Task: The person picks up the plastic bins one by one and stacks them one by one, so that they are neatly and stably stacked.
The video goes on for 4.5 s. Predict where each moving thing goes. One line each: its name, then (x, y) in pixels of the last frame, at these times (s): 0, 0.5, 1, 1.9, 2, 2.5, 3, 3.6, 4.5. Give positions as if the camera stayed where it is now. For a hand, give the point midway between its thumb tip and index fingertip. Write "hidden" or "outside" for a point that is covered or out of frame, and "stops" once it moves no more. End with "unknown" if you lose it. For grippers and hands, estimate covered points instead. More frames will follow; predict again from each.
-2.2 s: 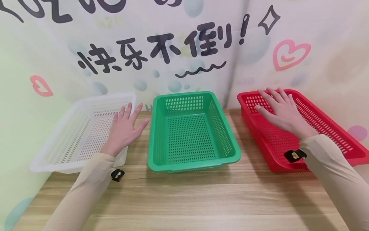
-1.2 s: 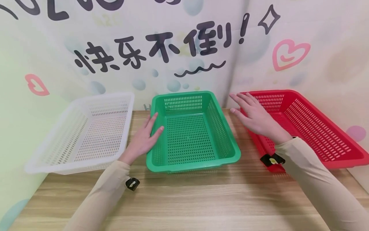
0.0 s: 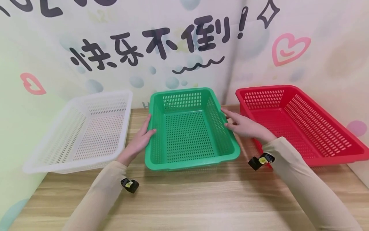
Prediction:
green plastic basket: (189, 130) (189, 127) (187, 123) (173, 117) (170, 117) (158, 114) (146, 107) (129, 107) (104, 108)
left hand: (152, 120) (151, 118) (147, 112) (129, 108) (126, 108) (112, 102) (98, 97) (77, 101) (49, 102)
right hand: (221, 117) (223, 117) (224, 111) (214, 105) (211, 104) (201, 100) (190, 95) (175, 98) (152, 94)

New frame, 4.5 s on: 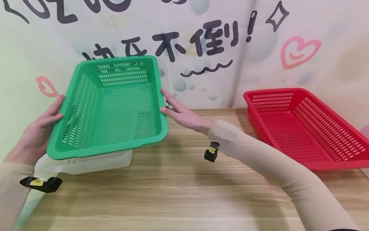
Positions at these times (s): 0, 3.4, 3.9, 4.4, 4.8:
green plastic basket: (116, 110) (111, 134) (114, 134) stops
right hand: (161, 98) (144, 126) (147, 129) (151, 139) (155, 144)

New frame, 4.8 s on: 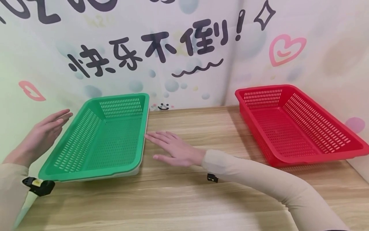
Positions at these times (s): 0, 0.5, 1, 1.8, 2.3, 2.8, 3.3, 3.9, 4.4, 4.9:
left hand: (66, 114) (83, 111) (112, 110) (140, 108) (159, 115) (174, 119) (186, 127) (201, 141) (216, 144) (233, 141)
right hand: (149, 146) (164, 143) (182, 138) (216, 123) (235, 120) (260, 117) (292, 107) (320, 113) (329, 116) (325, 113)

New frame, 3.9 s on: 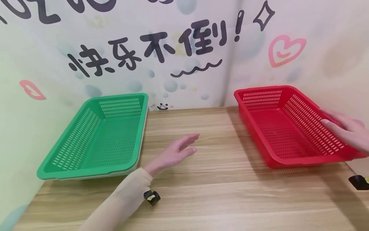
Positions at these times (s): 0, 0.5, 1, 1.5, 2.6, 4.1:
red plastic basket: (291, 126) (291, 126) (289, 125) (280, 126) (264, 124) (234, 124)
left hand: (198, 142) (214, 145) (231, 142) (238, 129) (228, 122) (194, 121)
right hand: (320, 114) (329, 118) (325, 115) (317, 117) (304, 118) (277, 119)

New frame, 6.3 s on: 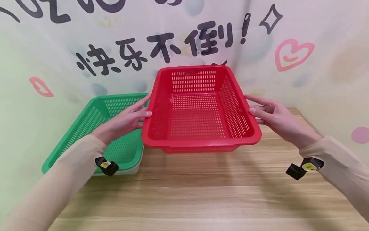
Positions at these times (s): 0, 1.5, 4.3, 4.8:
red plastic basket: (198, 110) (177, 109) (108, 116) (100, 121)
left hand: (153, 103) (129, 103) (60, 117) unknown
right hand: (246, 103) (225, 99) (153, 104) (144, 108)

